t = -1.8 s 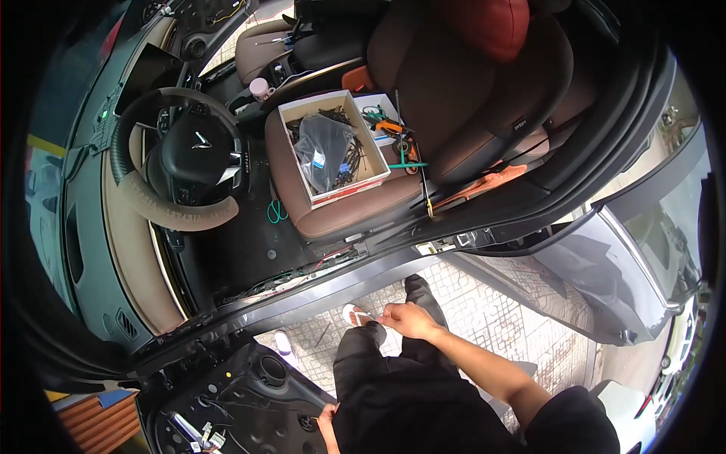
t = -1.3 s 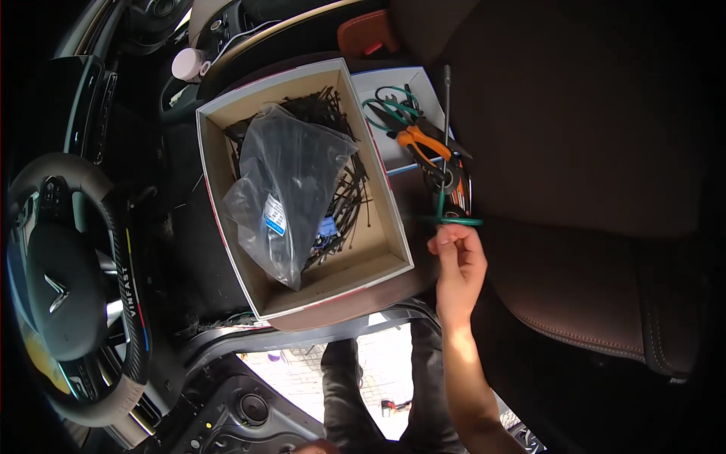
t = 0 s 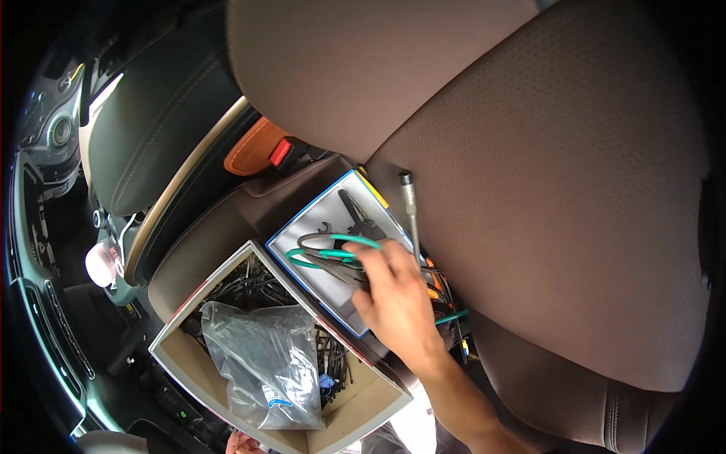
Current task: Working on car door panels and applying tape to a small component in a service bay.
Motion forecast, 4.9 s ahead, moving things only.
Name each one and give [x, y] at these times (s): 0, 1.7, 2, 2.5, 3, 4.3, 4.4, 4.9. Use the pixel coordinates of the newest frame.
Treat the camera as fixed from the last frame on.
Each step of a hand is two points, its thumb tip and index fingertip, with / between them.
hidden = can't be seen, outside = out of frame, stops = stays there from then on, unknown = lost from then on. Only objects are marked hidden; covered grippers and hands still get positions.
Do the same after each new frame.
green-handled scissors: [331, 254] [506, 390] [505, 391] [505, 389] [506, 386] [503, 384] [501, 382] [469, 381]
orange-handled pliers: [361, 276] [456, 403] [458, 404] [456, 405] [454, 400] [459, 399] [460, 401] [484, 372]
small black socket bit: hidden hidden hidden hidden hidden [386, 283] [402, 298] [376, 340]
left hand: outside/[235, 437] [387, 258]/[387, 255] [359, 246]/[357, 242] [353, 254]/[355, 252] [376, 255]/[382, 248] [376, 287]/[383, 276] [385, 298]/[394, 289] [369, 336]/[371, 336]
right hand: [369, 289]/[360, 249] [492, 391]/[487, 387] [499, 387]/[487, 385] [517, 374]/[483, 386] [515, 372]/[483, 383] [465, 396]/[482, 377] [464, 391]/[480, 376] [451, 392]/[459, 368]

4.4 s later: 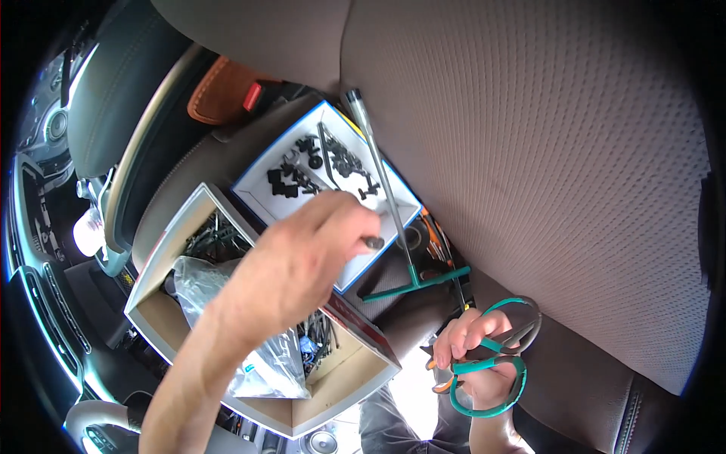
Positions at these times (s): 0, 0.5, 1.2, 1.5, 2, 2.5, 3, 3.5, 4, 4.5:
green-handled scissors: [495, 356] [458, 351] [426, 363] [433, 351] [443, 349] [445, 347] [433, 355] [445, 343] [440, 343] [382, 303]
orange-handled pliers: [444, 376] [477, 345] [447, 363] [454, 347] [458, 352] [461, 348] [453, 349] [466, 343] [462, 343] [429, 362]
small black socket bit: [373, 243] [343, 293] hidden hidden hidden hidden hidden hidden hidden hidden
left hand: [354, 244]/[363, 232] [337, 289]/[334, 286] [346, 221]/[349, 208] [391, 204]/[390, 202] [388, 206]/[384, 202] [274, 206]/[276, 206] [353, 173]/[354, 171] [345, 173]/[351, 163] [355, 166]/[351, 160] [268, 169]/[280, 183]
right hand: [451, 364]/[472, 346] [440, 364]/[448, 336] [425, 380]/[418, 356] [427, 370]/[422, 348] [433, 369]/[437, 335] [431, 362]/[436, 338] [426, 368]/[425, 341] [439, 361]/[437, 336] [436, 360]/[435, 334] [403, 312]/[395, 277]

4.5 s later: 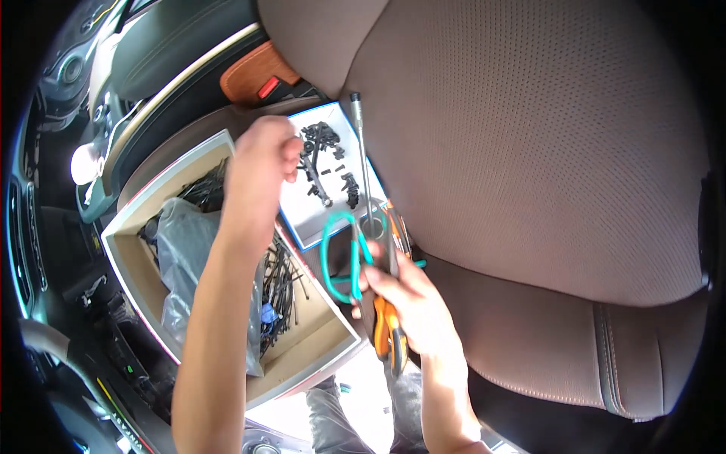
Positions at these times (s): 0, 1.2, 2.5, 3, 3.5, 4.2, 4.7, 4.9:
green-handled scissors: [345, 259] [297, 187] [297, 187] [297, 187] hidden hidden hidden hidden
orange-handled pliers: [387, 312] [322, 206] [322, 206] [322, 206] [322, 206] [322, 206] hidden hidden
orange and black folding hex key set: [397, 227] [396, 225] [409, 263] [338, 190] [339, 149] [245, 150] outside outside
yellow-handled screwdriver: [419, 311] [419, 311] [387, 364] [319, 351] [273, 275] [282, 349] hidden hidden
left hand: [275, 132]/[279, 148] outside outside outside outside outside outside outside
right hand: [362, 274]/[356, 250] [401, 219]/[400, 210] [433, 214]/[426, 242] [362, 139]/[357, 144] [350, 158]/[338, 117] [274, 68]/[291, 65] outside outside

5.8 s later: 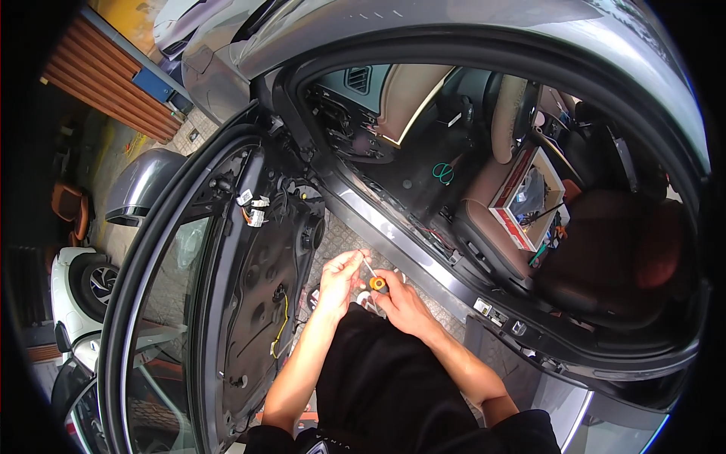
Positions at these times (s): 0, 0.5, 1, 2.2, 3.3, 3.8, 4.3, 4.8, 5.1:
orange and black folding hex key set: [378, 285] [366, 215] [363, 208] [362, 189] [362, 190] [365, 188] [366, 191] [363, 189] [362, 185]
left hand: [358, 254]/[367, 253] [380, 169]/[381, 171] [379, 162]/[383, 167] [356, 195]/[351, 201] [348, 193]/[358, 200] [362, 195]/[348, 194] [342, 196]/[365, 210] [348, 195]/[356, 207] [358, 197]/[345, 193]
right hand: [374, 295]/[377, 275] [369, 189]/[373, 189] [370, 184]/[372, 183] [381, 164]/[375, 166] [385, 165]/[380, 168] stops

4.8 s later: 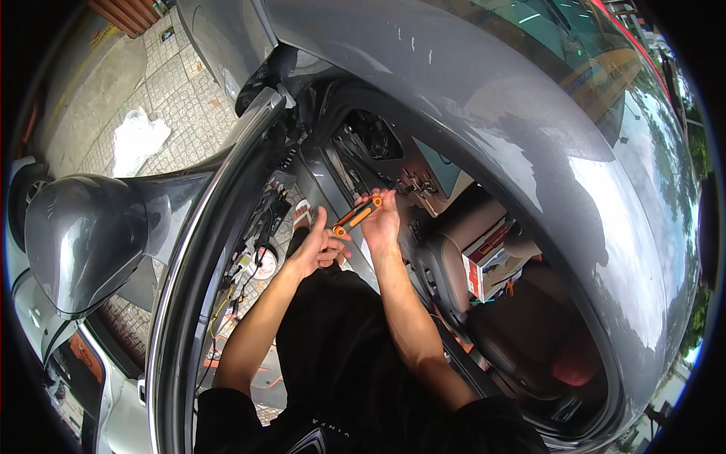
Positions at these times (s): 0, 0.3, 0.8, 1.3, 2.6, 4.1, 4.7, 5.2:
left hand: [340, 222]/[343, 234] [350, 226]/[334, 213] [355, 238]/[341, 232] [328, 212]/[347, 237] [341, 219]/[347, 228] [355, 239]/[335, 216] [337, 214]/[352, 239] [336, 219]/[349, 241]

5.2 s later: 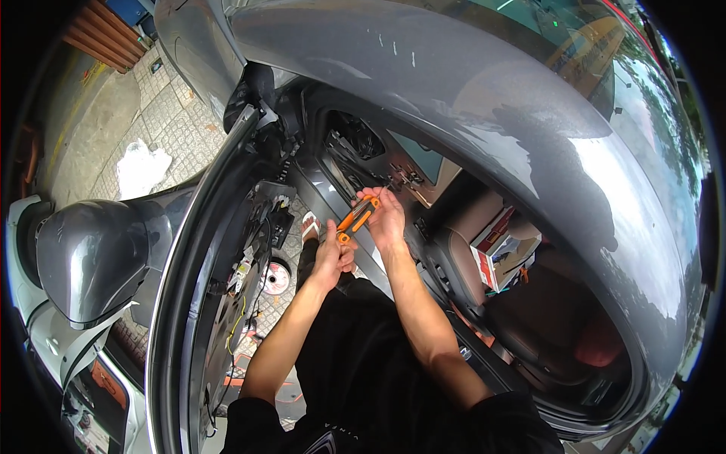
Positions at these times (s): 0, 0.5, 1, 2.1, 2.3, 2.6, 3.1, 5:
orange and black folding hex key set: [357, 219] [359, 219] [359, 219] [364, 227] [357, 216] [358, 224] [363, 228] [484, 307]
left hand: [336, 223]/[353, 244] [341, 229]/[337, 231] [352, 236]/[338, 230] [360, 244]/[340, 227] [337, 224]/[347, 245] [355, 249]/[330, 227] [347, 238]/[356, 237] [526, 263]/[529, 263]
right hand: [385, 189]/[375, 191] [386, 189]/[374, 190] [387, 189]/[377, 190] [388, 190]/[378, 189] [389, 190]/[379, 188] [390, 191]/[379, 191] [391, 194]/[377, 187] [483, 300]/[489, 305]

